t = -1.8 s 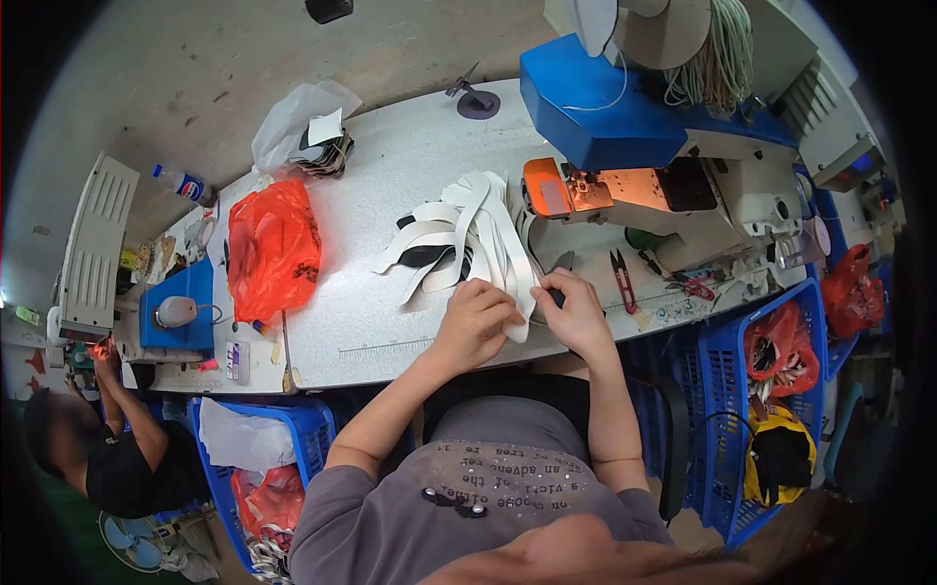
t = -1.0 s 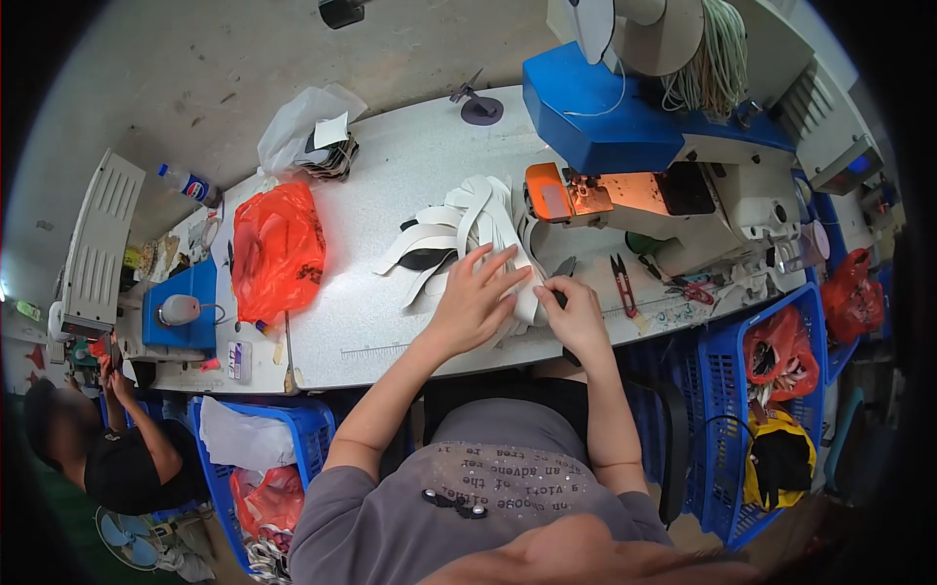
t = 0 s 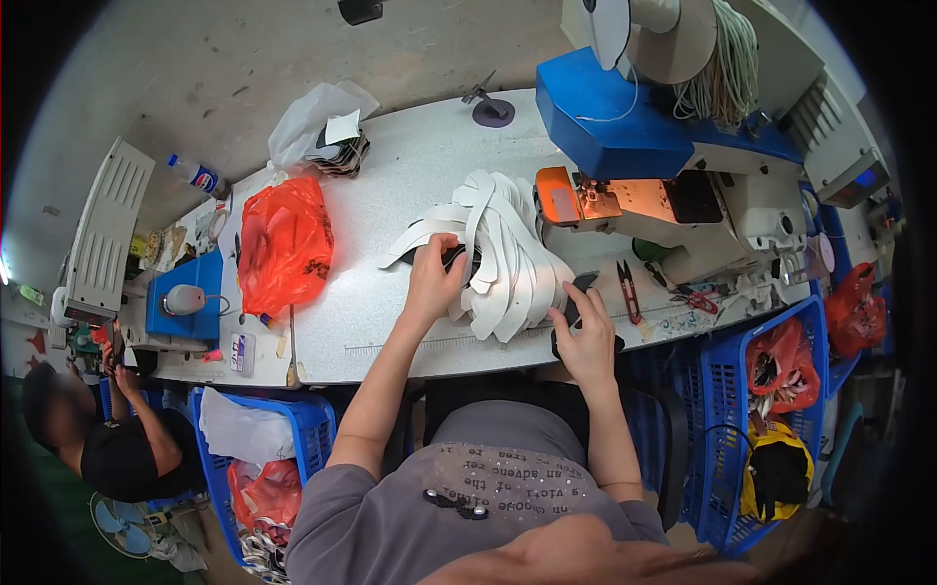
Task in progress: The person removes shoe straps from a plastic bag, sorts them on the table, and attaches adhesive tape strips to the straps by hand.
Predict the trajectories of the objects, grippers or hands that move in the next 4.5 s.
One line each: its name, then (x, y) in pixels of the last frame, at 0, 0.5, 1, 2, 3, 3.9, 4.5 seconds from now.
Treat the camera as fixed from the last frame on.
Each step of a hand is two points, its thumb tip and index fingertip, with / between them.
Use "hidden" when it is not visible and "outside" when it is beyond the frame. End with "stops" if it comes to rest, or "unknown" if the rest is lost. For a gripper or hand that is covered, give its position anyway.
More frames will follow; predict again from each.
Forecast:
black shoe strap: (568, 317) (582, 318) (579, 315) (620, 338) (588, 240) (582, 247) (586, 257)
pile of white shoe straps: (495, 252) (495, 252) (495, 252) (492, 218) (526, 192) stops
left hand: (464, 256)/(455, 240) (483, 231)/(484, 215) (485, 279)/(469, 253) (524, 262)/(493, 221) (556, 255)/(582, 218) (549, 244)/(579, 204) (552, 240)/(578, 204)
right hand: (553, 313)/(568, 287) (569, 313)/(579, 292) (570, 305)/(586, 286) (541, 276)/(556, 266) (598, 222)/(602, 203) (591, 216)/(600, 201) (580, 270)/(570, 262)

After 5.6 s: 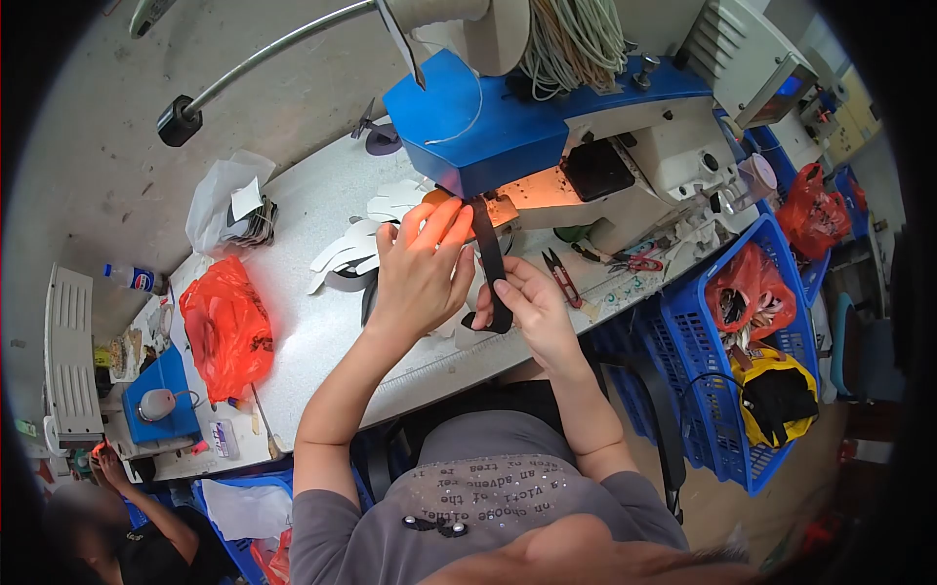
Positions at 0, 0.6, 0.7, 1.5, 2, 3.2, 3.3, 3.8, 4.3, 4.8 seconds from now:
black shoe strap: (492, 263) (487, 247) (486, 246) (495, 222) (488, 215) (461, 205) (461, 204) (451, 201) (441, 249) (356, 337)
left hand: (462, 251)/(465, 212) (454, 244)/(464, 214) (455, 244)/(465, 213) (463, 243)/(463, 209) (462, 242)/(463, 210) (447, 236)/(460, 207) (447, 234)/(458, 206) (436, 219)/(439, 197) (431, 276)/(433, 252) (305, 257)/(299, 247)
right hand: (496, 282)/(480, 269) (487, 266)/(491, 229) (487, 267)/(493, 227) (509, 241)/(504, 218) (504, 223)/(500, 204) (482, 241)/(480, 221) (479, 241)/(479, 222) (479, 245)/(479, 222) (454, 264)/(454, 267) (449, 346)/(451, 351)

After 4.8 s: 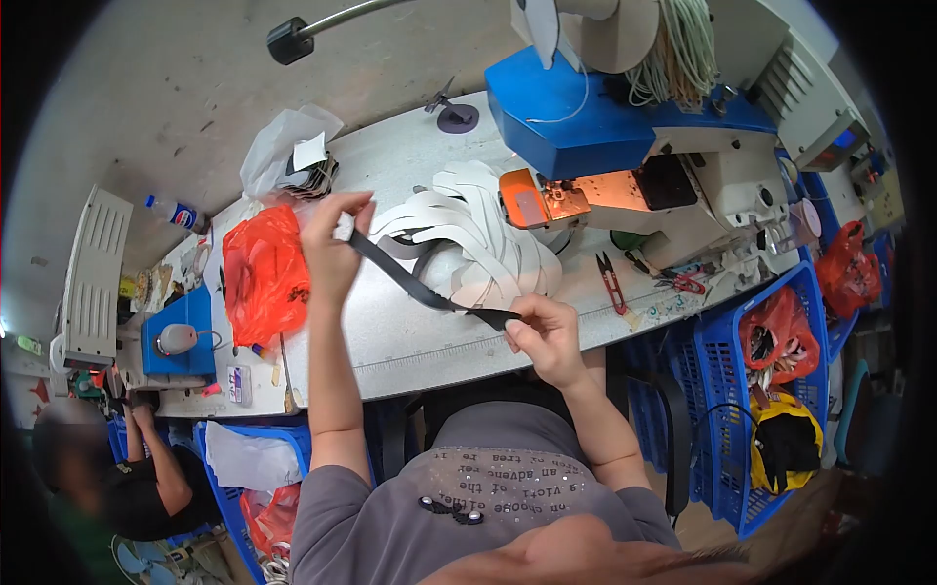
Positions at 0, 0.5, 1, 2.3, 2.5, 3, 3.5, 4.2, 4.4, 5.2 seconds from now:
black shoe strap: (425, 294) (344, 307) stops
thin white tape: hidden hidden hidden hidden hidden hidden hidden (527, 229) (537, 225) (553, 248)
left hand: (373, 212)/(368, 201) (385, 289)/(390, 253) (504, 284)/(505, 260) (514, 267)/(508, 241) (516, 269)/(510, 243) (521, 269)/(514, 245) (483, 221)/(464, 214) (516, 233)/(511, 232) (529, 266)/(527, 263) (538, 256)/(543, 251)
right hand: (504, 324)/(504, 329) (439, 344)/(441, 330) (421, 368)/(404, 345) (450, 334)/(463, 316) (449, 340)/(462, 320) (453, 338)/(459, 325) (454, 355)/(459, 346) (530, 268)/(536, 255) (537, 239)/(539, 229) (563, 258)/(568, 254)

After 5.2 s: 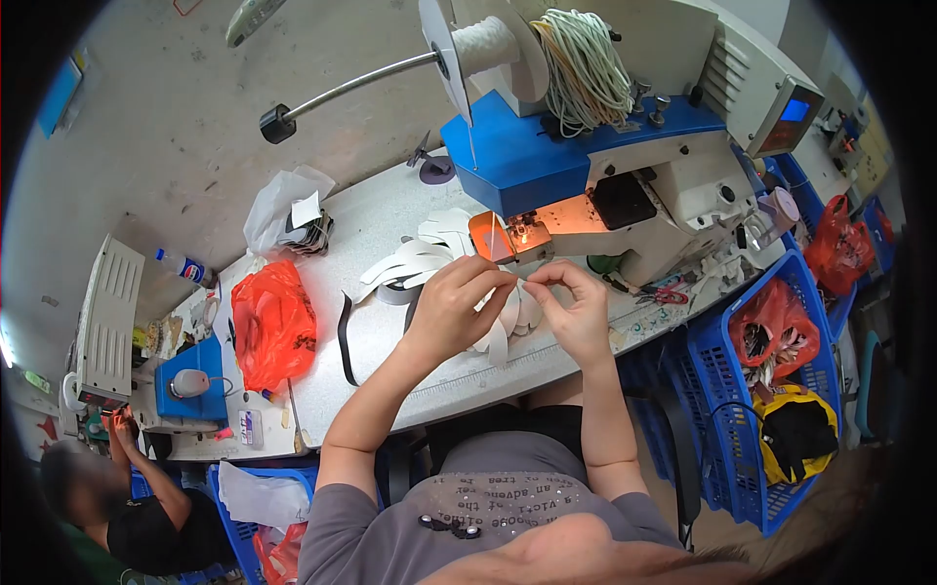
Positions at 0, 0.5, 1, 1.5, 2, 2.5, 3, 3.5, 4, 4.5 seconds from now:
red thread snips: (593, 308) (593, 308) (593, 304) (593, 301) (585, 287) (539, 249) (526, 237) (525, 239) (510, 245) (532, 323)
thin white tape: (518, 278) (513, 279) (502, 229) (507, 228) (505, 230) (504, 228) (498, 235) (491, 243) hidden hidden
left hand: (505, 286)/(507, 281) (508, 286)/(509, 279) (500, 242)/(498, 240) (503, 241)/(500, 241) (504, 235)/(496, 227) (501, 237)/(495, 234) (496, 242)/(489, 230) (478, 264)/(467, 248) (483, 253)/(491, 232) (444, 248)/(442, 224)
right hand: (528, 285)/(532, 281) (522, 278)/(524, 278) (567, 287)/(564, 286) (595, 302)/(599, 295) (594, 296)/(595, 291) (548, 265)/(558, 237) (539, 254)/(548, 238) (537, 257)/(544, 241) (518, 261)/(526, 248) (531, 332)/(533, 313)

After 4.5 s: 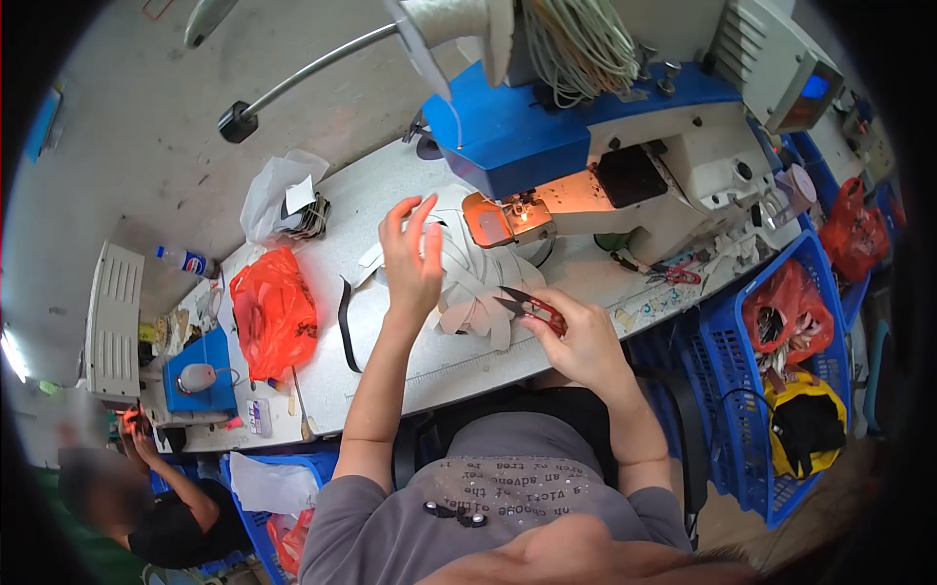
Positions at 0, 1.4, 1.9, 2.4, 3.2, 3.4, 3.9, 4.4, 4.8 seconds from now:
white shoe strap: hidden (531, 290) (521, 271) (516, 253) (519, 242) (520, 231) (517, 231) (523, 221) (521, 216)
red thread snips: (533, 309) hidden hidden hidden (603, 257) stops
left hand: (437, 231)/(435, 205) (529, 322)/(535, 307) (500, 270)/(505, 237) (497, 260)/(505, 221) (491, 256)/(500, 217) (495, 256)/(501, 217) (497, 255)/(501, 218) (500, 247)/(503, 218) (500, 246)/(504, 216)
right hand: (531, 320)/(533, 299) (548, 278)/(550, 264) (527, 237)/(526, 223) (524, 225)/(522, 208) (522, 234)/(527, 211) (517, 247)/(527, 209) (515, 255)/(523, 215) (534, 239)/(536, 213) (540, 220)/(538, 207)

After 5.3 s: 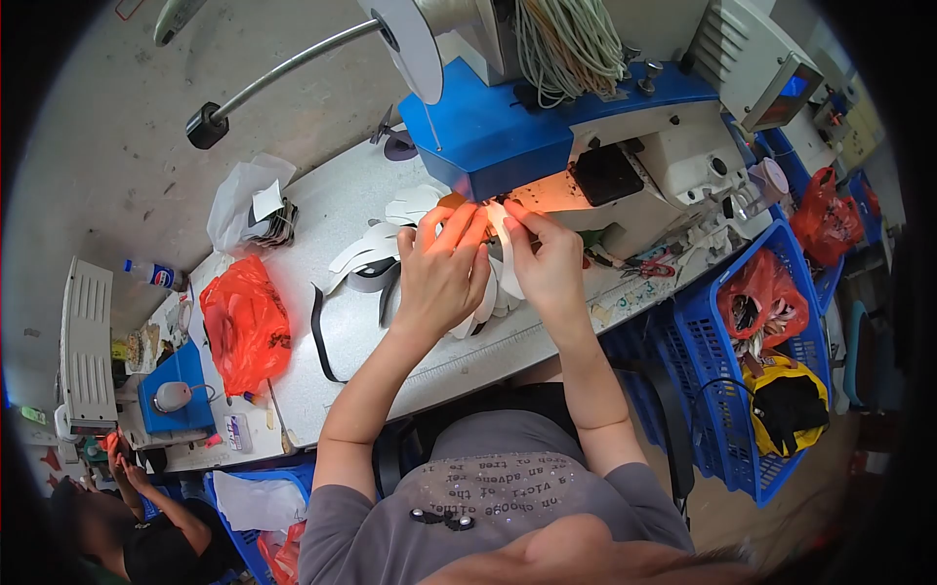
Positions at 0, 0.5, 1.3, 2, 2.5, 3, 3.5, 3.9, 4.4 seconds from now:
white shoe strap: (493, 214) (491, 217) (458, 201) (439, 227) (421, 232) (390, 260) (422, 261) (373, 225) (413, 204)
left hand: (477, 248)/(479, 217) (477, 248)/(476, 219) (451, 221)/(458, 200) (415, 257)/(417, 236) (410, 262)/(408, 219) (365, 328)/(349, 273) (395, 337)/(372, 283) (312, 266)/(315, 251) (404, 239)/(406, 214)
right hand: (510, 223)/(508, 208) (504, 226)/(504, 212) (500, 229)/(501, 213) (474, 258)/(467, 232) (472, 264)/(465, 225) (469, 269)/(458, 226) (408, 329)/(390, 307) (440, 318)/(429, 309) (470, 323)/(465, 314)

